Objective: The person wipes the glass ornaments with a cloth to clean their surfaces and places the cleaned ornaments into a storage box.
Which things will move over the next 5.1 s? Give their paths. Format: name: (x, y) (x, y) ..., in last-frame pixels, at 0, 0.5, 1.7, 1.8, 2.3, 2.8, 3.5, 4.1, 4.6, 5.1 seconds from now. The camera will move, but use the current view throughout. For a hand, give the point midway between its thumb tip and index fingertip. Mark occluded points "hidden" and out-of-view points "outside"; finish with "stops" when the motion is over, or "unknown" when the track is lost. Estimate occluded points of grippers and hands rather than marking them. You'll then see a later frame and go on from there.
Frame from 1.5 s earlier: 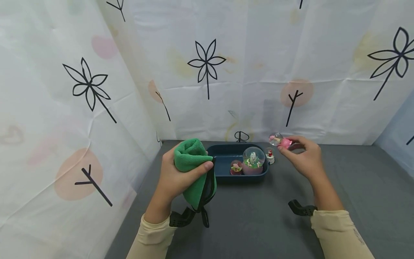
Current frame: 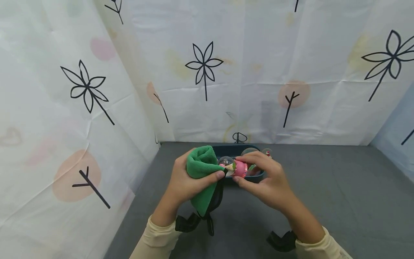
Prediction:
green cloth with black trim: (205, 177) (210, 182) (210, 184) (211, 184) (212, 186) (211, 186) (213, 188) (213, 189) (211, 187) (211, 187)
small snow globe with pink base: (232, 168) (230, 171) (226, 170) (227, 170) (228, 172) (226, 172) (227, 176) stops
left hand: (215, 168) (221, 172) (222, 174) (223, 175) (225, 177) (224, 180) (226, 181) (227, 181) (223, 181) (224, 178)
right hand: (235, 171) (232, 176) (238, 167) (238, 167) (236, 171) (235, 174) (237, 182) stops

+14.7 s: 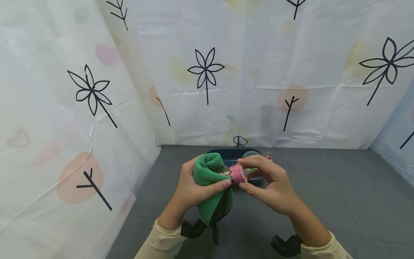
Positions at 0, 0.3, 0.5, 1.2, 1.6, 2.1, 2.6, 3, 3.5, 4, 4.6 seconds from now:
small snow globe with pink base: (232, 174) (247, 174) (247, 171) (243, 177) (241, 179) (240, 177) (236, 179) (234, 178) stops
right hand: (240, 176) (244, 170) (244, 169) (239, 181) (239, 185) (239, 183) (239, 184) (238, 182) (239, 176) (236, 177) (237, 181)

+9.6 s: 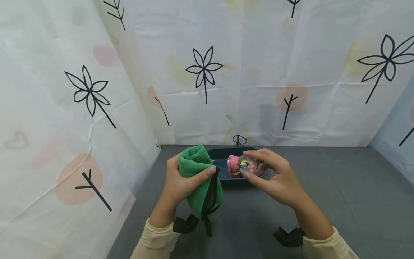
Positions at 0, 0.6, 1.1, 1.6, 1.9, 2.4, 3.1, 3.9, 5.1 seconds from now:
green cloth with black trim: (201, 179) (192, 176) (183, 174) (173, 172) (169, 172) (162, 172) (164, 172) (165, 172) (170, 172)
small snow globe with pink base: (242, 165) (237, 167) (225, 172) (216, 167) (213, 168) (213, 171) stops
left hand: (208, 167) (199, 163) (190, 163) (181, 161) (176, 160) (169, 160) (172, 161) (172, 160) (177, 160)
right hand: (245, 166) (238, 166) (227, 172) (219, 167) (217, 167) (216, 170) (215, 172) (231, 150) (267, 155)

